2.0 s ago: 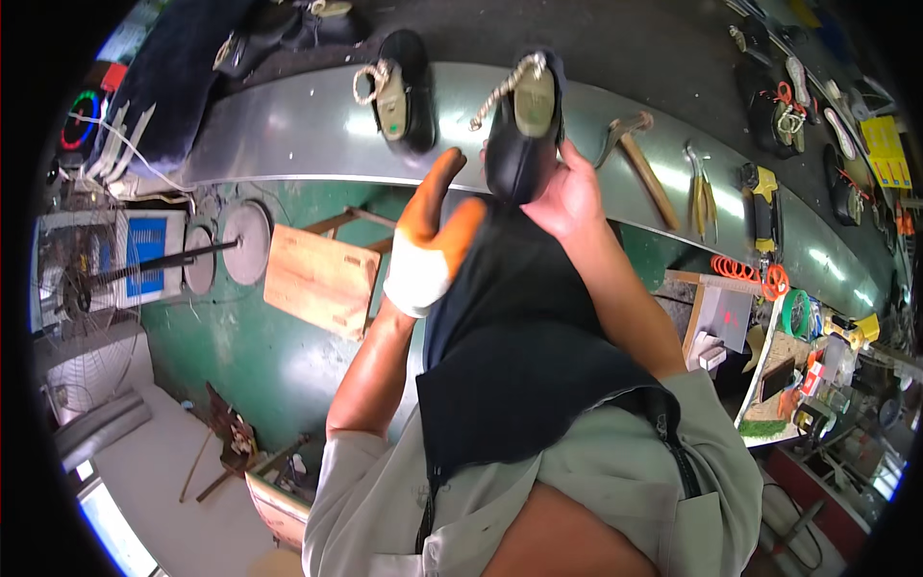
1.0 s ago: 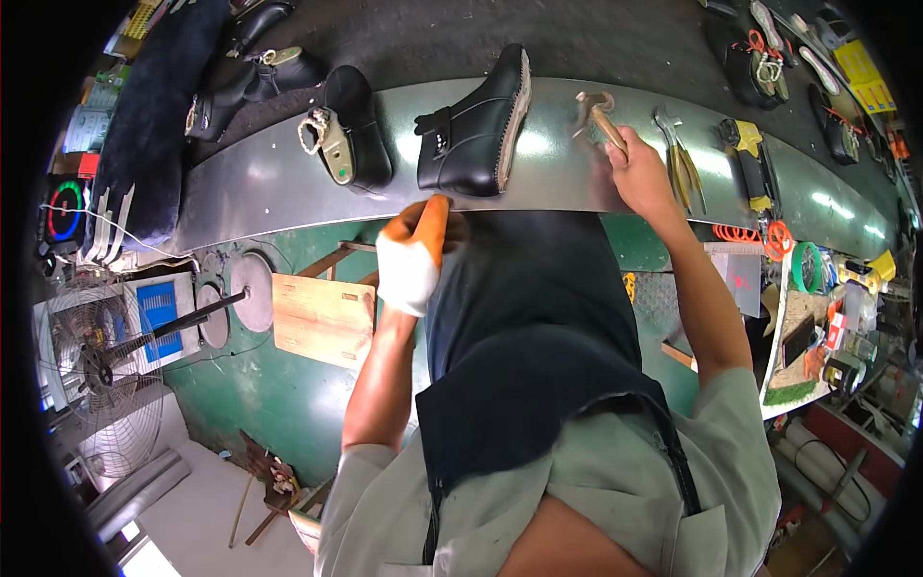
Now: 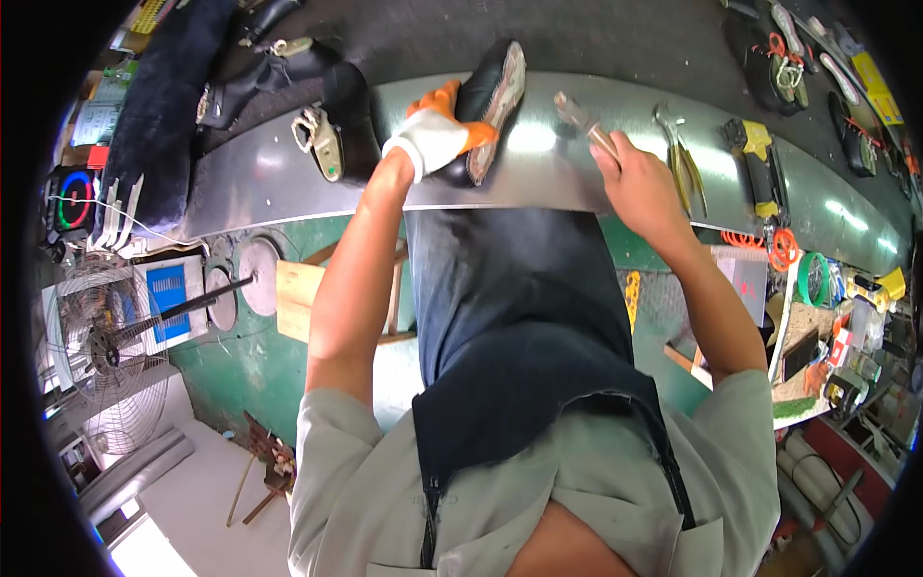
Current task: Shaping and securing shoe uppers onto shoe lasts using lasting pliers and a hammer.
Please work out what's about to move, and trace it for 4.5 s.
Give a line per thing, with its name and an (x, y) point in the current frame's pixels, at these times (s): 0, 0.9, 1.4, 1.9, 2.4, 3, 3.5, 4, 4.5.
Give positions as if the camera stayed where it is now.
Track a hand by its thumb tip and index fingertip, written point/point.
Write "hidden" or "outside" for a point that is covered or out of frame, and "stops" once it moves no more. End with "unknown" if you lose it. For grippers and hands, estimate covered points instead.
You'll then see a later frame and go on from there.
black ankle boot on a last: (483, 113) (458, 166) (442, 181) (477, 125) (499, 180) (497, 182) (479, 177) (476, 179) (489, 177)
black ankle boot on a last: (340, 124) (340, 124) (340, 124) (340, 124) (421, 191) (428, 194) (412, 188) (408, 191) (417, 197)
wooden-handled hammer: (596, 134) (619, 159) stops
left hand: (489, 136)/(456, 91) (425, 166)/(469, 150) (381, 194)/(487, 145) (350, 142)/(295, 133) (460, 268)/(403, 224) (458, 290)/(408, 231) (423, 238)/(406, 193) (430, 238)/(406, 190) (460, 290)/(400, 207)
right hand: (596, 157)/(611, 150) (492, 291)/(517, 213) (499, 316)/(525, 199) (488, 151)/(489, 149) (483, 286)/(534, 197) (485, 288)/(533, 196) (478, 232)/(524, 178) (465, 240)/(512, 186) (484, 285)/(528, 188)

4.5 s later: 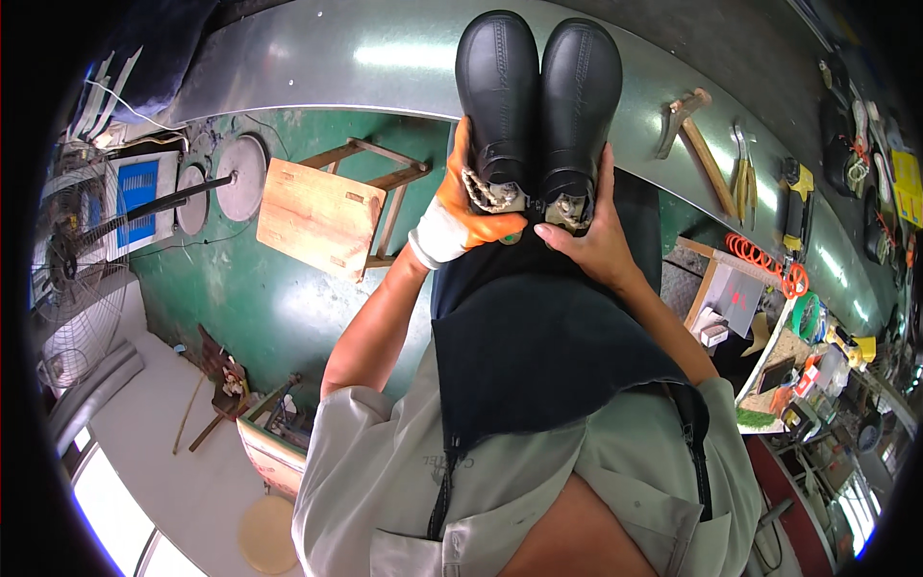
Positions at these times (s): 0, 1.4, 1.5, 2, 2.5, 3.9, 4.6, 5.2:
black ankle boot on a last: (577, 118) (640, 80) stops
black ankle boot on a last: (498, 113) (486, 117) (488, 114) (496, 118) (496, 112) (505, 130) (519, 142) (546, 159)
lasting pliers with yellowish handles: (743, 173) (743, 173) (742, 157) (739, 180) (590, 221) (563, 221) (754, 176) (754, 173)
left hand: (522, 228)/(465, 118) (524, 222)/(467, 122) (522, 221)/(463, 127) (530, 223)/(458, 131) (540, 214)/(473, 126) (499, 40)/(474, 26) (509, 42)/(471, 20) (544, 47)/(508, 12)
right hand: (541, 227)/(612, 144) (660, 167)/(663, 147) (726, 158)/(742, 145) (707, 214)/(696, 203) (580, 253)/(558, 250) (552, 254)/(558, 257) (731, 181)/(738, 171) (567, 173)/(554, 143)

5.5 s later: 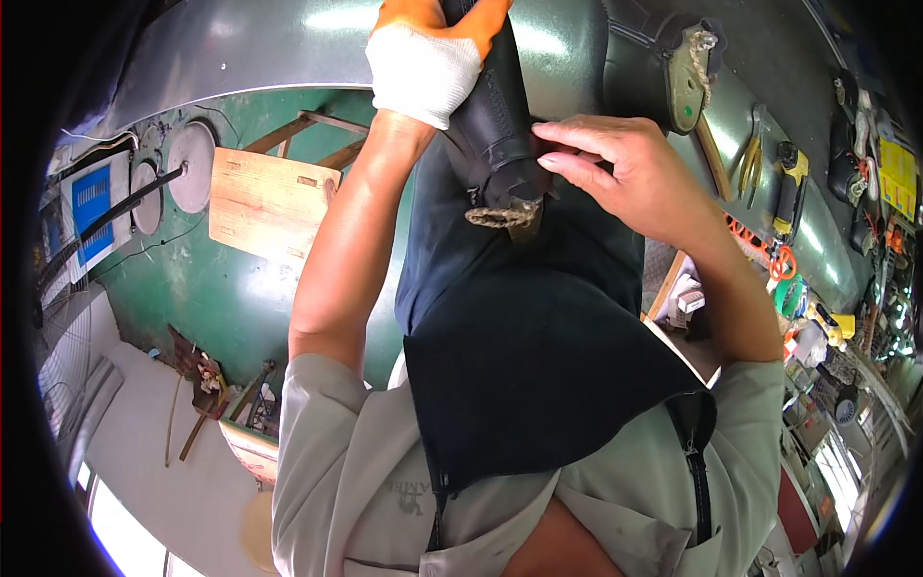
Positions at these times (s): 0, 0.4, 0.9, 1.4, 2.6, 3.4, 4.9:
black ankle boot on a last: (660, 65) (660, 65) (660, 65) (660, 65) (629, 34) (696, 74) (775, 41)
black ankle boot on a last: (493, 123) (479, 123) (481, 134) (491, 134) (502, 26) (595, 12) (751, 7)
left hand: outside outside outside outside outside (580, 82)/(547, 42) (636, 43)/(634, 12)
right hand: (552, 166)/(538, 131) (529, 152)/(528, 123) (533, 143)/(545, 131) (555, 142)/(527, 121) (623, 80)/(629, 58) (675, 148)/(657, 128) outside

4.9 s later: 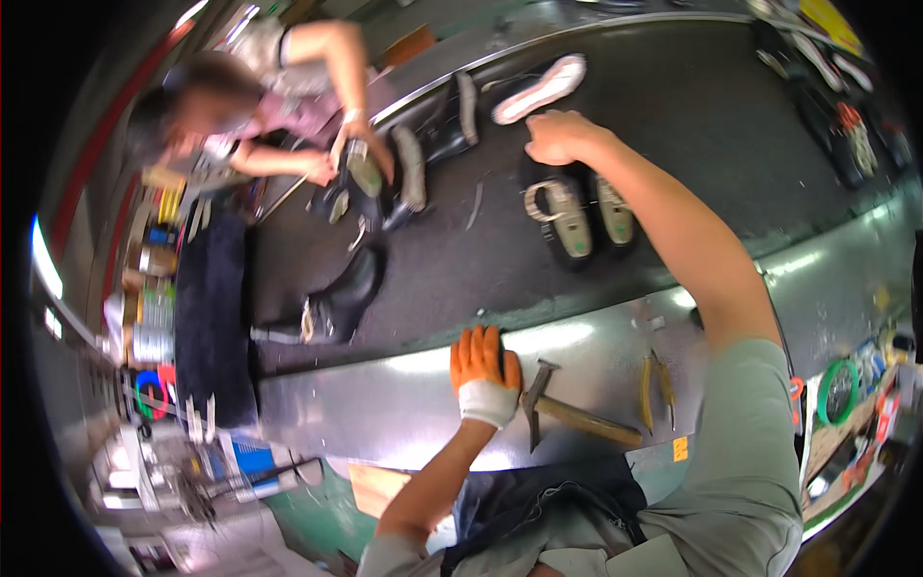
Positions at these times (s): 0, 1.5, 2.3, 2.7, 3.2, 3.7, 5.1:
black ankle boot on a last: (611, 195) (685, 173) stops
black ankle boot on a last: (557, 205) (618, 197) stops
black ankle boot on a last: hidden (318, 274) (318, 274) (318, 274) (318, 274) (318, 274) (346, 423)
left hand: (511, 354)/(495, 329) (403, 396)/(386, 380) (403, 393)/(387, 380) (402, 397)/(386, 383) (406, 397)/(387, 383) (403, 399)/(385, 384) (369, 486)/(355, 469)
right hand: (534, 147)/(544, 132) (517, 312)/(519, 270) (516, 305)/(526, 256) (483, 278)/(499, 250) (458, 246)/(461, 221) (385, 232)/(409, 208) (361, 430)/(331, 416)

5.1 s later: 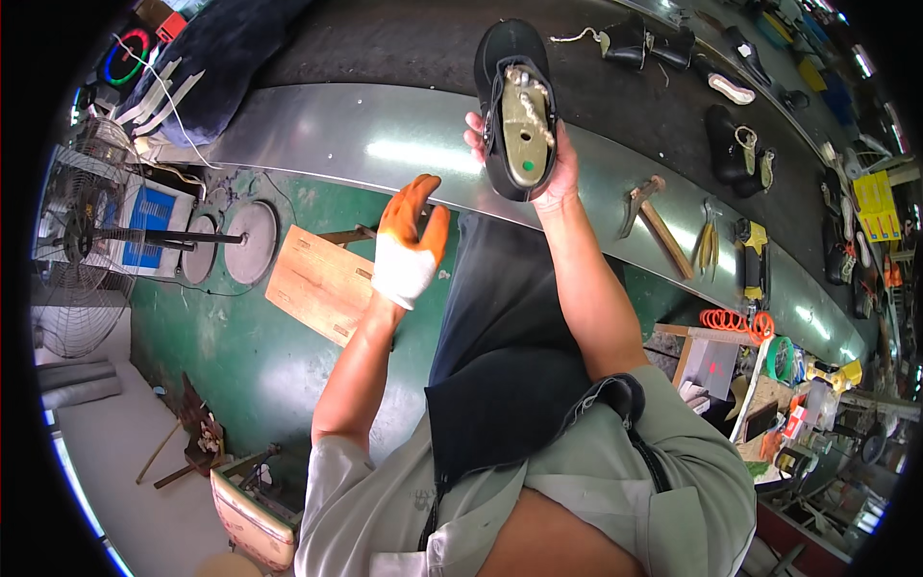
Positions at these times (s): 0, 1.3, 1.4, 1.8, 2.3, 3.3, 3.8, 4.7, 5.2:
black ankle boot on a last: (516, 111) (522, 153) (528, 153) (559, 160) (567, 130) (567, 207) (576, 298) (560, 281) (568, 291)
wooden-handled hammer: (656, 226) (656, 226) (656, 226) (656, 226) (656, 226) (656, 226) (656, 226) (672, 207) (612, 273)
left hand: (439, 212)/(433, 183) (504, 243)/(505, 264) (488, 221)/(492, 251) (637, 336)/(656, 309) (575, 259)/(610, 231) (500, 266)/(472, 188) (580, 324)/(565, 221) (534, 233)/(538, 232) (537, 240)/(540, 234)
right hand: (567, 120)/(493, 97) (571, 195)/(496, 150) (566, 191)/(503, 149) (583, 188)/(506, 161) (605, 214)/(542, 178) (603, 196)/(556, 190) (616, 267)/(562, 272) (661, 240)/(658, 233) (618, 304)/(610, 294)

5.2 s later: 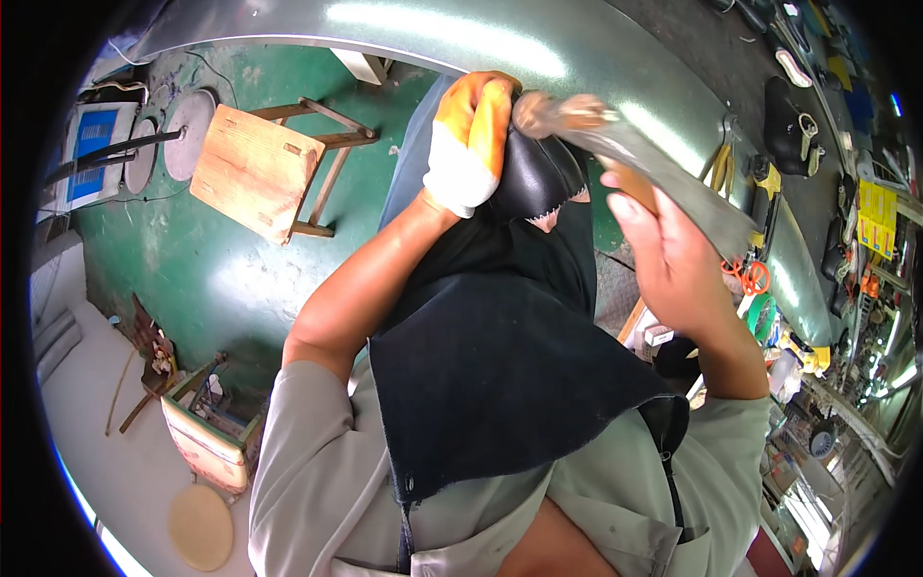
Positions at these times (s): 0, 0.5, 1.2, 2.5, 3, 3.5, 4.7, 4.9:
black ankle boot on a last: (541, 173) (532, 166) (496, 145) (508, 147) (499, 151) (498, 154) (446, 143) (407, 159)
wooden-handled hammer: (613, 159) (595, 159) (631, 112) stops
lasting pliers with yellowish handles: (721, 162) (721, 162) (728, 154) (520, 171) (507, 175) (516, 185) (556, 143) (562, 173)
left hand: (505, 97)/(511, 92) (492, 92)/(497, 83) (425, 95)/(436, 89) (461, 121)/(466, 102) (460, 118)/(465, 78) (470, 124)/(467, 76) (343, 47)/(402, 55) (346, 24)/(392, 49)
right hand: (618, 205)/(607, 187) (603, 184)/(597, 159) (715, 168)/(738, 159) (526, 203)/(530, 180) (513, 211)/(519, 192) (506, 221)/(505, 215) (531, 178)/(533, 178) (548, 196)/(544, 203)

